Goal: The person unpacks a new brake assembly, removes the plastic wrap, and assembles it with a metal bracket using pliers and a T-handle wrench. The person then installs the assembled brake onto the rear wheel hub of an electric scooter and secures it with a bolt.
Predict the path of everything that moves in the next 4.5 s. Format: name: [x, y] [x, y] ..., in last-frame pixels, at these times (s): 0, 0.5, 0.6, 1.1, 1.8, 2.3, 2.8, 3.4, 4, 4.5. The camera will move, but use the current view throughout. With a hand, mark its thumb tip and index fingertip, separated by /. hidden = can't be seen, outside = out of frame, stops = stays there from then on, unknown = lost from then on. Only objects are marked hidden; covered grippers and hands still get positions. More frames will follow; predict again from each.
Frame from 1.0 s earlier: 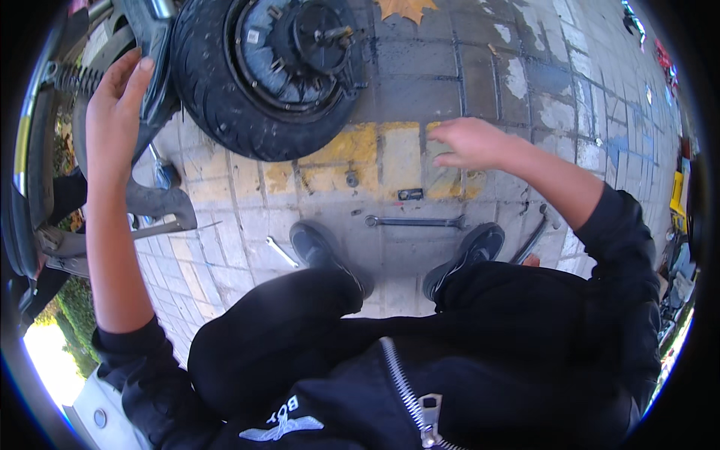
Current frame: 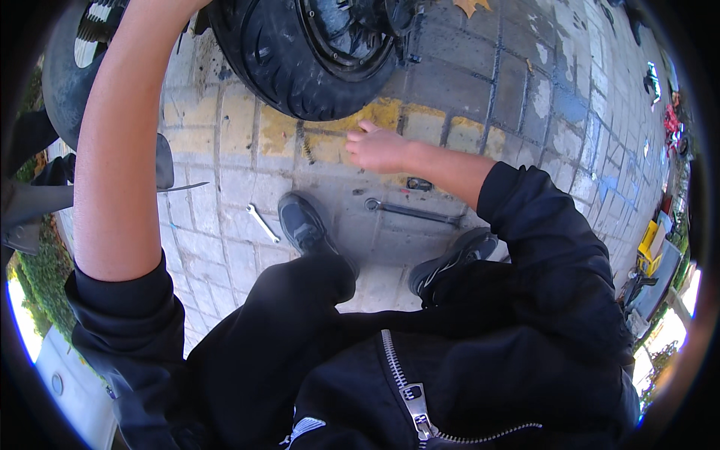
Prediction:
scooter wheel with black tire and brake hub: [309, 34] [325, 7] [322, 4] outside outside outside outside outside outside outside
metal axle nut: [376, 157] [378, 157] [383, 147] [407, 101] [461, 0] outside outside outside outside outside
short metal bolt: hidden hidden hidden [408, 154] [408, 154] [408, 154] [408, 154] [408, 154] [427, 121] [446, 87]
right hand: [365, 162]/[367, 163] [374, 167]/[371, 152] [372, 161]/[371, 144] [453, 27]/[463, 6] [429, 17]/outside [420, 3]/[425, 5] [415, 5]/[425, 6] [413, 13]/outside [383, 167]/[380, 159] [424, 95]/[421, 87]

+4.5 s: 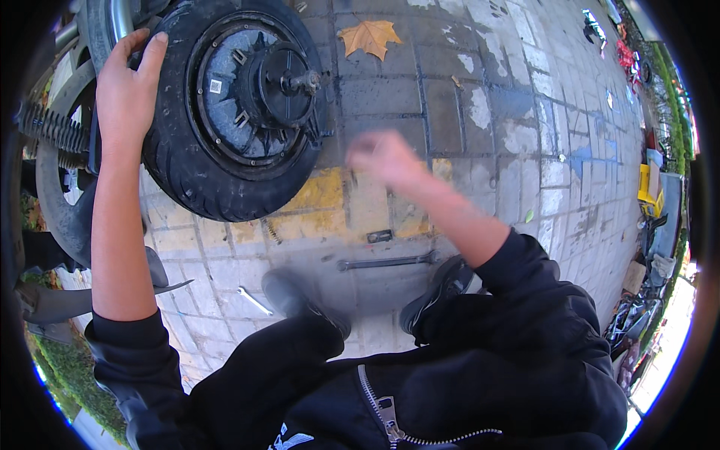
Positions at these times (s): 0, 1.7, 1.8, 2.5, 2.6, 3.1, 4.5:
scooter wheel with black tire and brake hub: [236, 105] [232, 112] [232, 111] [231, 109] [231, 108] [266, 111] [272, 100]
short metal bolt: [353, 155] [306, 63] [306, 62] [297, 62] hidden hidden hidden
left hand: [159, 36]/[138, 33] [160, 37]/[145, 29] [160, 36]/[144, 29] [168, 36]/[140, 36] [174, 38]/[143, 37] [244, 131]/[202, 57] [232, 129]/[174, 70]
right hand: [350, 160]/[349, 151] [311, 57]/[299, 47] [314, 60]/[301, 49] [307, 64]/[297, 50] [317, 47]/[309, 30] [314, 51]/outside outside

